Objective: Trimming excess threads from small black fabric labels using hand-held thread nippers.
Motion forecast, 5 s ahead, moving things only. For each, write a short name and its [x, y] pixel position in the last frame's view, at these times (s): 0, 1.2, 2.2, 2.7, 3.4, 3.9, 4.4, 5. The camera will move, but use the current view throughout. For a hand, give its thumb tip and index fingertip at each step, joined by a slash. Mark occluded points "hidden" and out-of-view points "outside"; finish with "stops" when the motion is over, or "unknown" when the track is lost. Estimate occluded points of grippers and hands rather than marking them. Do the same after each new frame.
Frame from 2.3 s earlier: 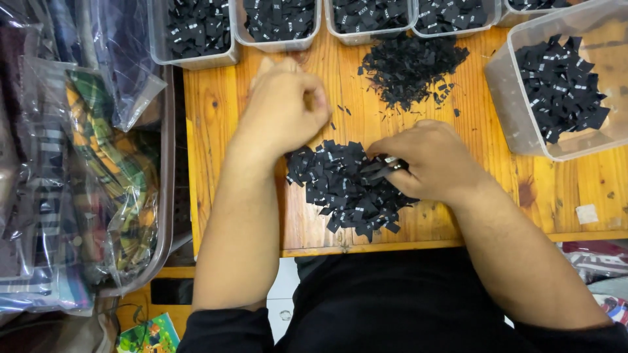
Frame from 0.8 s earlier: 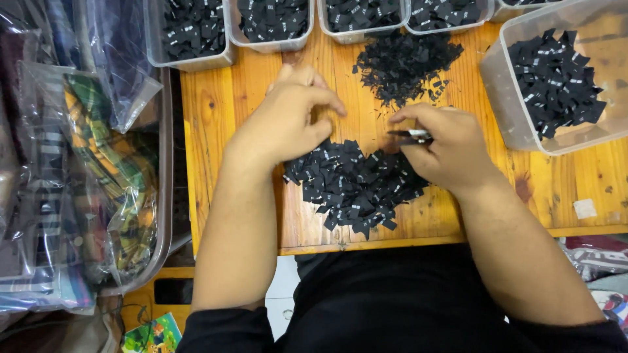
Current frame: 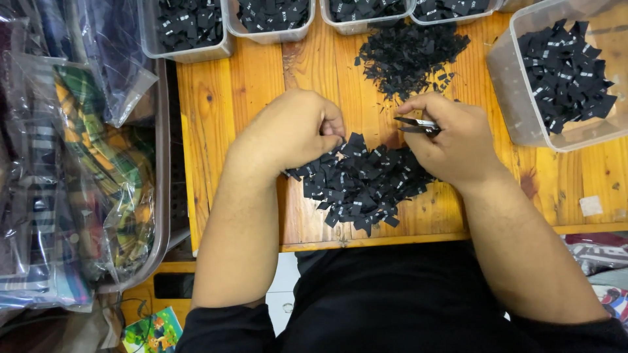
metal thread nippers: [418, 126] [400, 161] [421, 134] [415, 137] [390, 161] [400, 150] [388, 150] [455, 113]
left hand: [332, 146]/[338, 142] [361, 103]/[357, 102] [303, 147]/[304, 144] [312, 142]/[319, 134] [317, 126]/[319, 124] [328, 113]/[323, 115] [323, 133]/[335, 132] [336, 109]/[366, 96]
right hand: [406, 114]/[400, 115] [374, 166]/[377, 156] [411, 119]/[400, 118] [400, 127]/[388, 126] [383, 147]/[365, 146] [399, 144]/[376, 130] [389, 147]/[369, 131] [454, 104]/[431, 94]

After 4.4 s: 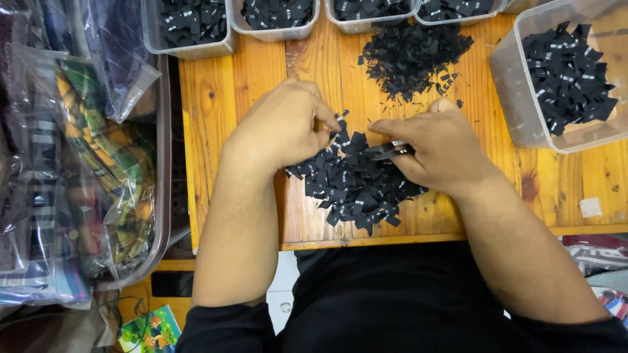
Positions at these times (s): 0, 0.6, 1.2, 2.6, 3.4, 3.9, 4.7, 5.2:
metal thread nippers: [391, 150] [459, 113] [493, 104] [411, 172] [403, 192] [421, 169] [454, 120] [455, 104]
left hand: [327, 132]/[338, 131] [340, 107]/[370, 95] [365, 123]/[387, 109] [377, 136]/[378, 105] [370, 116]/[360, 88] [377, 120]/[369, 100] [392, 153]/[398, 117] [369, 160]/[386, 146]
right hand: [392, 147]/[372, 130] [458, 104]/[436, 94] [480, 92]/[466, 78] [391, 208]/[380, 162] [384, 212]/[376, 185] [385, 181]/[387, 175] [403, 133]/[403, 130] [429, 88]/[428, 87]

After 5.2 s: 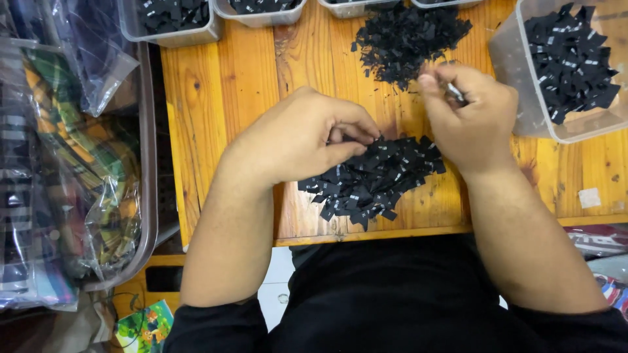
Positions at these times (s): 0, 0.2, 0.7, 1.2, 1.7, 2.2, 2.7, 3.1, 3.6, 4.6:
metal thread nippers: [453, 92] [444, 95] [425, 120] [424, 128] [411, 143] [413, 149] [443, 113] [423, 114] [442, 96] [443, 107]
left hand: [363, 153]/[381, 139] [341, 151]/[349, 155] [342, 170]/[349, 174] [350, 167]/[349, 172] [382, 134]/[379, 141] [377, 121]/[375, 129] [366, 86]/[399, 64] [358, 126]/[370, 125] [347, 131]/[375, 115] [342, 126]/[357, 118]
right hand: [426, 75]/[425, 74] [418, 85]/[414, 74] [391, 111]/[392, 110] [382, 129]/[380, 116] [371, 159]/[377, 142] [377, 162]/[376, 154] [410, 102]/[404, 101] [405, 109]/[401, 105] [413, 89]/[419, 102] [410, 102]/[410, 97]

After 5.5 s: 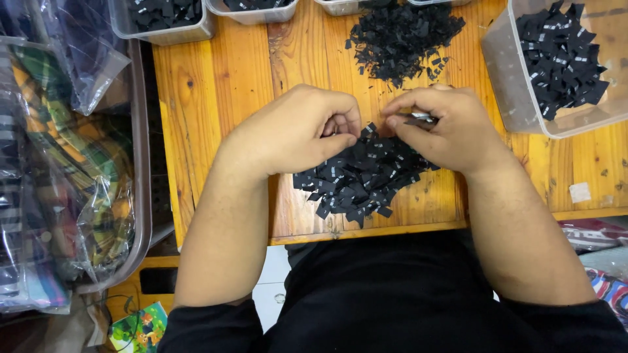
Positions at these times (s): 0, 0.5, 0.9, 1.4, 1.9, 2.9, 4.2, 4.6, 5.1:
metal thread nippers: [420, 119] [417, 134] [438, 118] [434, 95] [412, 92] [414, 102] stops
small black fabric label: [369, 129] [372, 132] [385, 121] [385, 87] [382, 75] [387, 86] stops
left hand: [351, 139]/[356, 141] [361, 136]/[376, 127] [386, 134]/[388, 121] [388, 97]/[387, 82] [374, 79]/[382, 74] [383, 89]/[394, 91] stops
right hand: [386, 122]/[382, 113] [381, 148]/[381, 139] [393, 129]/[392, 123] [407, 97]/[407, 80] [412, 98]/[408, 82] [414, 105]/[414, 98] [414, 105]/[415, 101] [414, 100]/[418, 98] [418, 101]/[419, 94]

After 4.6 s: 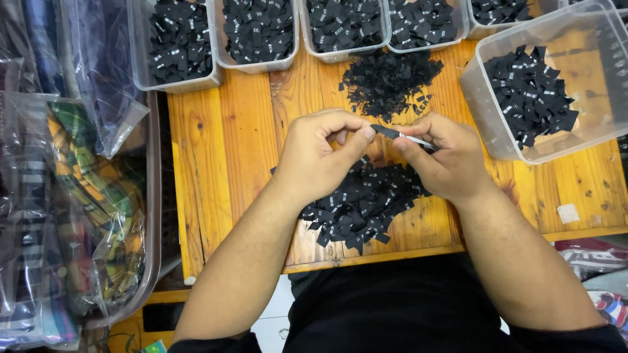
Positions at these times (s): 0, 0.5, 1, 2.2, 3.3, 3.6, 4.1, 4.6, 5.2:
metal thread nippers: [402, 137] [404, 136] [402, 139] [399, 139] [420, 121] [423, 117] [403, 122] [387, 127] [387, 126]
small black fabric label: [372, 126] [375, 126] [372, 131] [370, 131] [360, 119] [362, 120] [361, 114] [364, 116] [372, 114]
left hand: [369, 132]/[376, 130] [369, 131]/[378, 129] [370, 135]/[377, 134] [372, 137]/[378, 138] [348, 129]/[365, 102] [359, 129]/[367, 105] [360, 118]/[362, 105] [367, 120]/[361, 103] [371, 120]/[364, 109]
right hand: [399, 136]/[403, 133] [404, 136]/[404, 130] [398, 140]/[400, 136] [396, 138]/[399, 134] [411, 116]/[408, 106] [414, 117]/[417, 98] [409, 127]/[402, 116] [394, 139]/[394, 130] [394, 137]/[393, 130]

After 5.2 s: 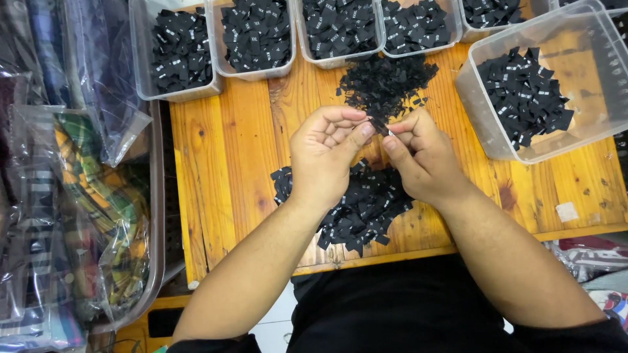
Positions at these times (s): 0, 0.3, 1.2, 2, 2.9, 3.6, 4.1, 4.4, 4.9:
metal thread nippers: [384, 129] [384, 130] [391, 130] [421, 123] [555, 109] [428, 136] [429, 129] [427, 120] [435, 134]
small black fabric label: hidden hidden hidden hidden hidden hidden hidden [311, 151] [371, 130]
left hand: [367, 125]/[360, 113] [368, 125]/[361, 114] [366, 122]/[359, 112] [360, 131]/[369, 103] [355, 123]/[355, 116] [290, 158]/[299, 161] [304, 158]/[308, 148] [296, 148]/[308, 141] [358, 128]/[363, 109]
right hand: [391, 140]/[390, 134] [390, 139]/[391, 134] [399, 138]/[398, 135] [397, 114]/[393, 114] [534, 101]/[556, 108] [408, 134]/[394, 122] [418, 126]/[423, 109] [414, 119]/[405, 113] [391, 144]/[392, 128]

